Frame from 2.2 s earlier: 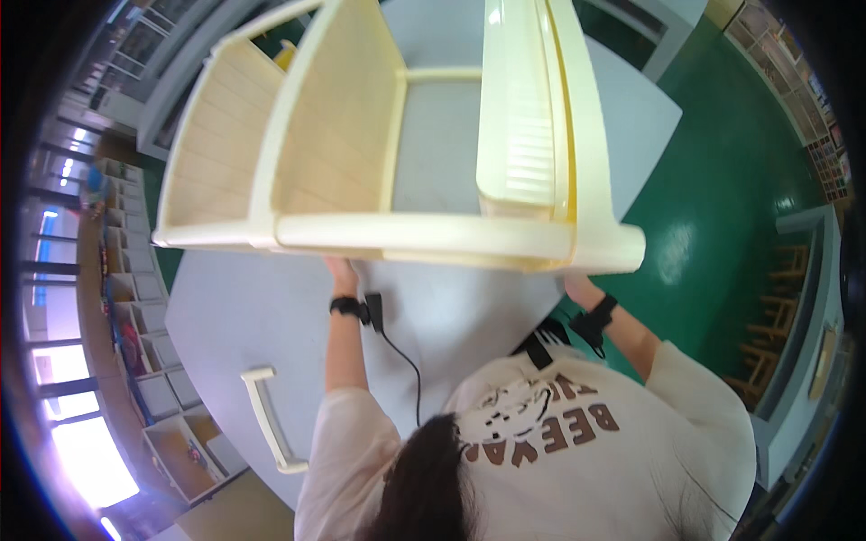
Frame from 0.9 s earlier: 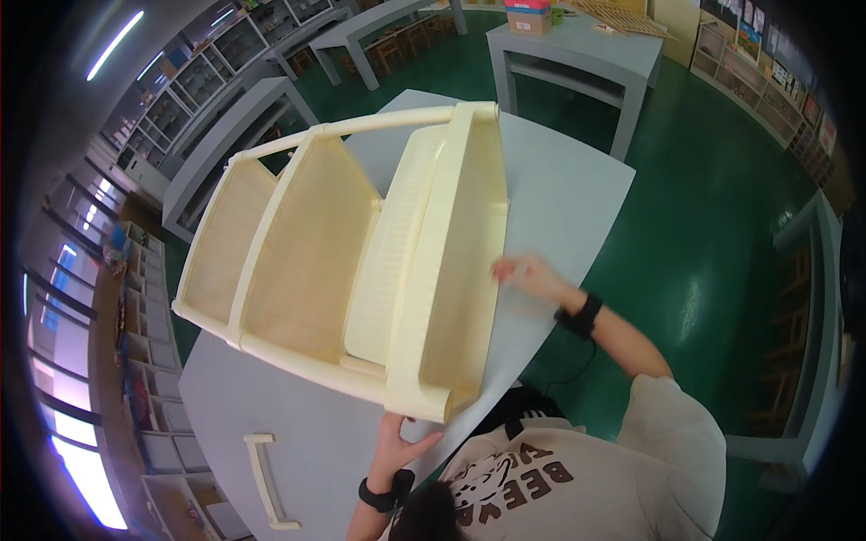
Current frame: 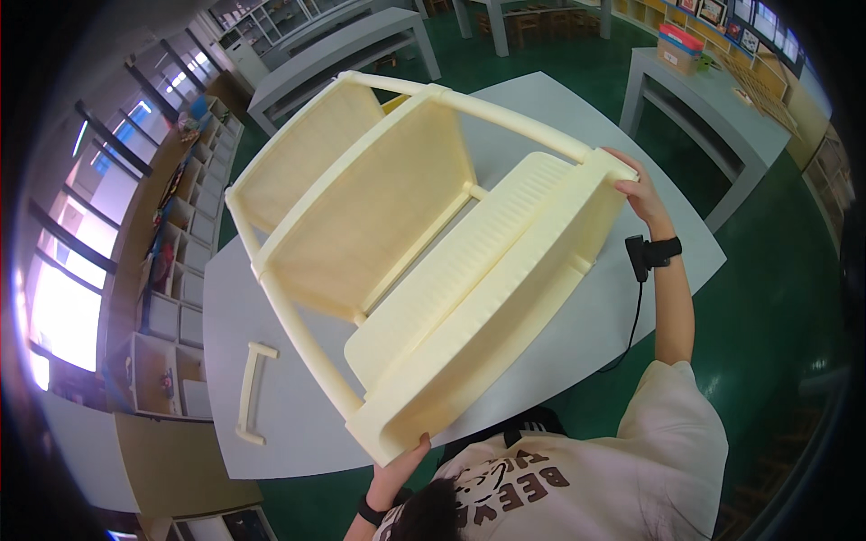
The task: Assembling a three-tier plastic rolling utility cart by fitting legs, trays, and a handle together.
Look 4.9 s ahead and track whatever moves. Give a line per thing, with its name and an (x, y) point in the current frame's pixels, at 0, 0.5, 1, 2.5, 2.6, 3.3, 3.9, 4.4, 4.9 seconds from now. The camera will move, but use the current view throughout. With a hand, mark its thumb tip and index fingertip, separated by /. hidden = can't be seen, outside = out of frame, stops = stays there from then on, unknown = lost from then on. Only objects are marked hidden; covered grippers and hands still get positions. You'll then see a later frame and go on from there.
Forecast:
cream three-tier plastic cart: (406, 223) (420, 221) (424, 212) (393, 294) (391, 296) (385, 308) (379, 317) (369, 309) (361, 317)
left hand: (425, 429)/(416, 419) (337, 393)/(321, 369) (275, 294)/(266, 287) (288, 441)/(321, 410) (288, 441)/(322, 411) (282, 471)/(328, 412) (270, 445)/(315, 398) (350, 440)/(313, 414) (340, 448)/(302, 413)
right hand: (618, 182)/(599, 148) (623, 302)/(631, 236) (504, 438)/(498, 380) (468, 305)/(466, 305) (468, 307)/(465, 306) (476, 308)/(475, 309) (461, 305)/(466, 301) (459, 294)/(475, 290) (456, 306)/(473, 307)

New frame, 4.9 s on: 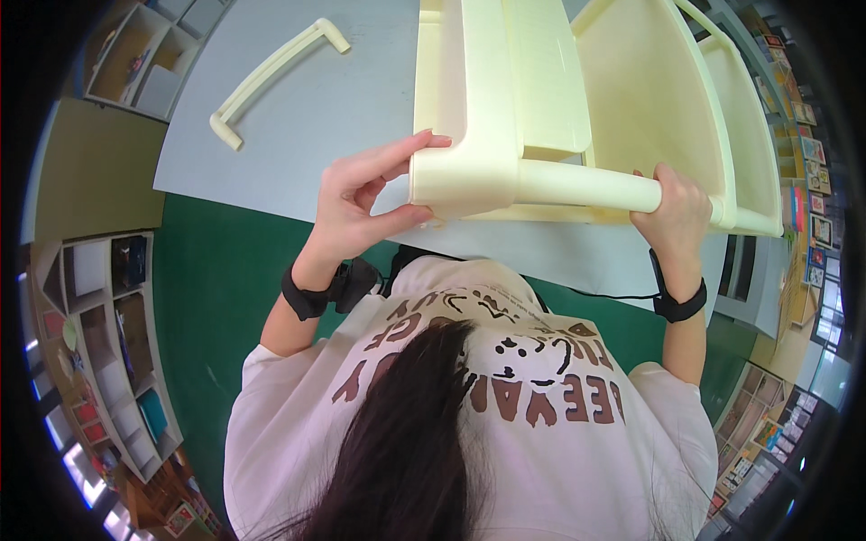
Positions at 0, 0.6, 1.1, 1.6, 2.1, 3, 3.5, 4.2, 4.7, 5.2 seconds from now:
cream three-tier plastic cart: (616, 108) (629, 120) (631, 126) (638, 127) (635, 123) (641, 125) (647, 141) (602, 144) (598, 156) (595, 147)
left hand: (427, 208)/(437, 128) (402, 199)/(414, 123) (353, 162)/(441, 114) (402, 200)/(418, 138) (372, 205)/(459, 131) (424, 188)/(461, 100) (344, 196)/(424, 98) (365, 198)/(374, 178) (383, 206)/(373, 178) (424, 204)/(373, 184)
right hand: (639, 175)/(659, 192) (627, 188)/(652, 187) (636, 189)/(659, 186) (635, 191)/(661, 190) (643, 193)/(665, 197) (655, 200)/(664, 202) (646, 188)/(658, 181) (537, 214)/(546, 200) (535, 210)/(546, 198) (533, 205)/(545, 194)

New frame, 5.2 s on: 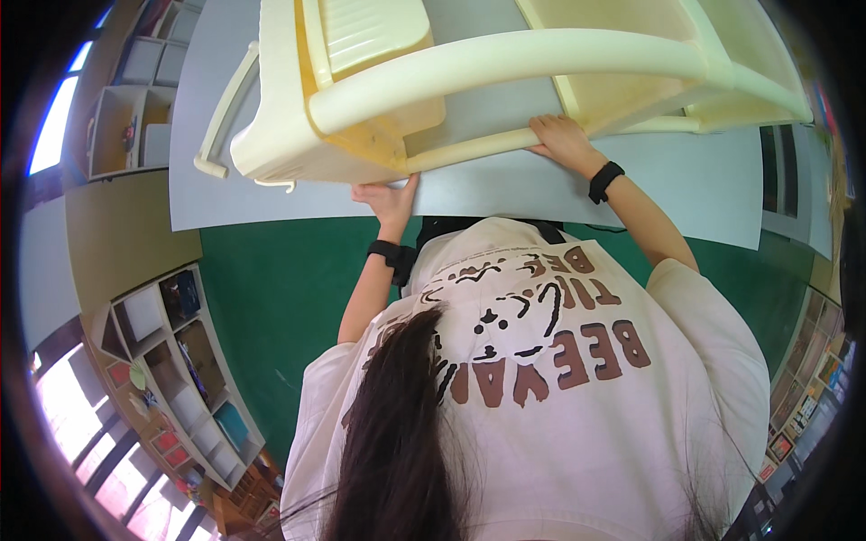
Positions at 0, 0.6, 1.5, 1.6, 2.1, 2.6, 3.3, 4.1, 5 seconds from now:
cream three-tier plastic cart: (575, 61) (578, 56) (591, 73) (587, 64) (552, 26) (543, 18) (536, 14) (560, 14) outside
left hand: (416, 170)/(354, 167) (337, 163)/(346, 150) (362, 179)/(377, 165) (361, 171)/(377, 158) (347, 175)/(360, 160) (270, 198)/(282, 165) (241, 216)/(244, 173) (206, 163)/(217, 134) unknown
right hand: (529, 142)/(539, 127) (529, 144)/(537, 134) (554, 179)/(555, 169) (557, 173)/(558, 163) (523, 181)/(529, 172) (499, 171)/(509, 163) (478, 177)/(485, 160) (728, 127)/(751, 106) (765, 86)/(780, 101)

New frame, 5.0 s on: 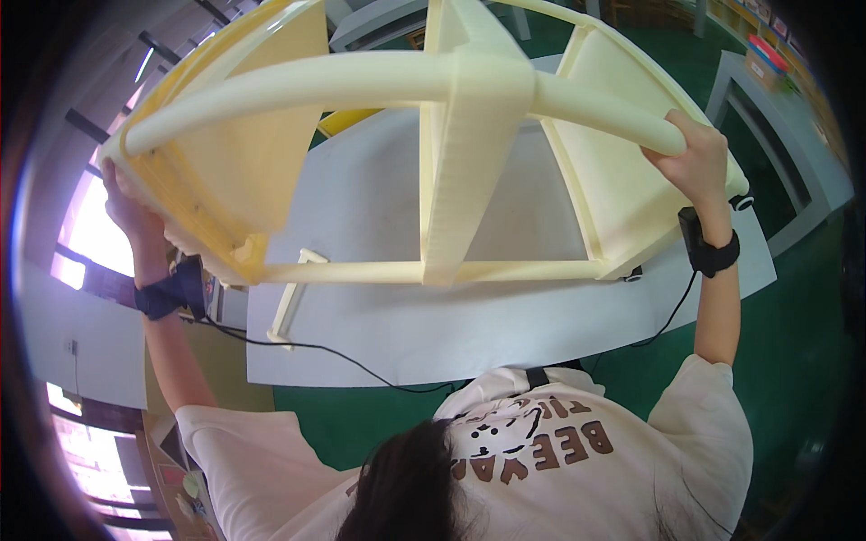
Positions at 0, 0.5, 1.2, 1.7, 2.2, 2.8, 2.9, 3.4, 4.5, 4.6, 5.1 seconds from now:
cream three-tier plastic cart: (467, 149) (470, 168) (448, 161) (498, 138) (519, 124) (500, 115) (493, 118) (493, 142) (459, 149) (446, 156) (413, 150)
cream U-shaped cart handle: (290, 299) (290, 299) (290, 299) (290, 299) (309, 281) (305, 279) (302, 276) (322, 291) (243, 245) (257, 231) (305, 196)
left hand: (110, 160)/(128, 147) (189, 241)/(204, 229) (292, 266)/(304, 261) (308, 298)/(295, 286) (287, 337)/(279, 318) (304, 323)/(298, 317) (307, 321)/(303, 314) (333, 326)/(319, 315) (263, 277)/(264, 283) (272, 266)/(271, 271) (307, 235)/(306, 239)
right hand: (643, 133)/(665, 130) (637, 138)/(657, 129) (662, 145)/(676, 134) (699, 137)/(700, 125) (711, 140)/(714, 128) (703, 147)/(700, 139) (703, 145)/(699, 141) (682, 141)/(673, 127) (618, 181)/(622, 136) (605, 191)/(609, 141) (318, 242)/(325, 190)

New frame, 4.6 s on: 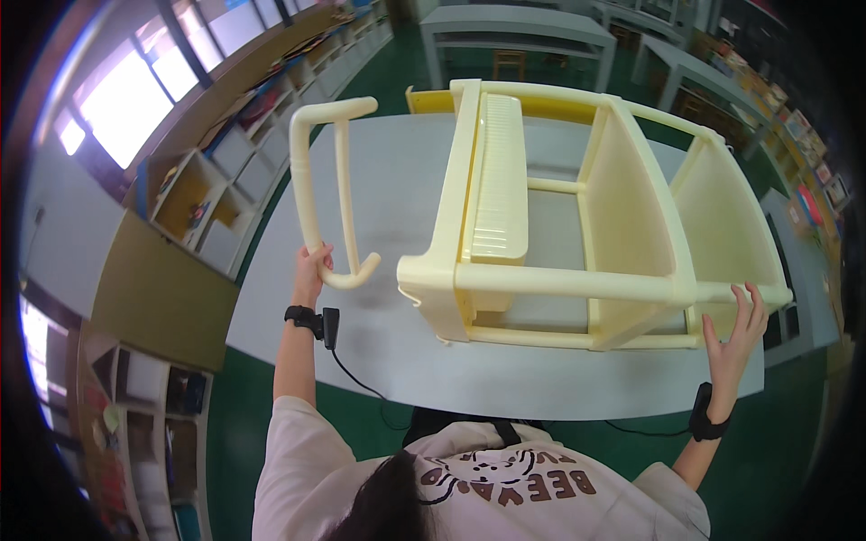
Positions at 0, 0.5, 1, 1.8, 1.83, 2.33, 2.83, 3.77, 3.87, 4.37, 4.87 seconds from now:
cream three-tier plastic cart: (602, 223) (578, 203) (566, 206) (550, 259) (548, 261) (506, 268) (506, 268) (495, 270) (487, 268) (489, 261) (475, 249)
cream U-shaped cart handle: (325, 189) (383, 176) (384, 184) (386, 205) (388, 205) (391, 206) (367, 203) (380, 193) (387, 197) (385, 208) (391, 211)
left hand: (326, 238)/(322, 242) (374, 219)/(369, 222) (382, 225)/(379, 229) (385, 236)/(379, 238) (385, 237)/(380, 240) (400, 240)/(395, 245) (380, 230)/(375, 235) (389, 231)/(384, 232) (391, 236)/(387, 235) (394, 244)/(392, 243) (399, 243)/(396, 245)
right hand: (715, 312)/(738, 283) (478, 256)/(523, 206) (455, 301)/(469, 271) (538, 475)/(557, 452) (537, 481)/(556, 458) (466, 536)/(517, 501) (248, 117)/(281, 78) (454, 188)/(444, 148) (447, 194)/(434, 152) (442, 183)/(436, 155) (425, 183)/(424, 162)

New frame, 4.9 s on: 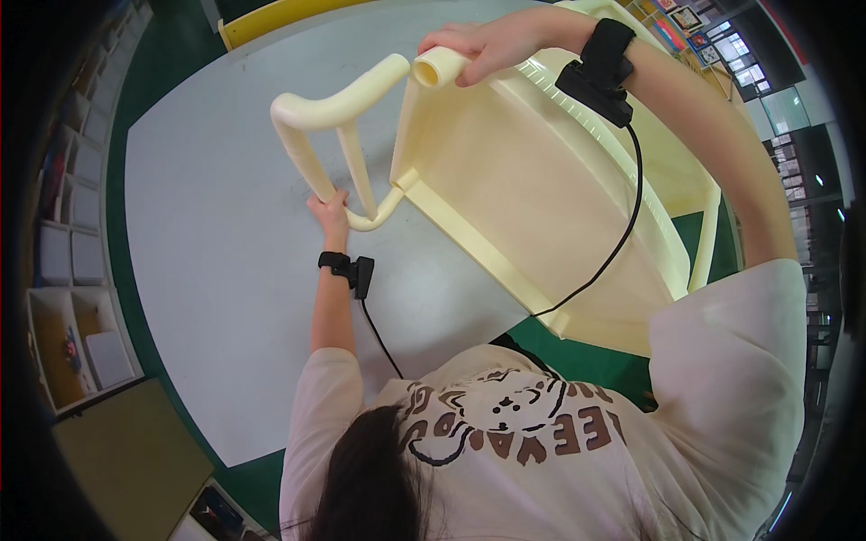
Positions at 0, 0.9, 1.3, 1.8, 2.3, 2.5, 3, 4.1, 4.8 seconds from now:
cream three-tier plastic cart: (582, 149) (584, 157) (596, 157) (593, 157) (600, 157) (601, 155) (591, 153) (599, 163) (580, 157)
cream U-shaped cart handle: (329, 151) (334, 161) (353, 157) (351, 148) (362, 157) (372, 154) (374, 146) (383, 152) (353, 134)
left hand: (343, 187)/(340, 190) (345, 171)/(340, 187) (364, 174)/(338, 160) (352, 137)/(307, 88) (352, 121)/(347, 96) (375, 116)/(354, 101) (378, 82)/(364, 98) (385, 91)/(382, 80) (379, 209)/(377, 188)
right hand: (465, 86)/(418, 62) (464, 86)/(416, 58) (468, 95)/(430, 70) (456, 88)/(419, 62) (444, 88)/(408, 64) (443, 87)/(414, 61) (438, 95)/(422, 71) (444, 96)/(423, 53) (649, 288)/(656, 195)

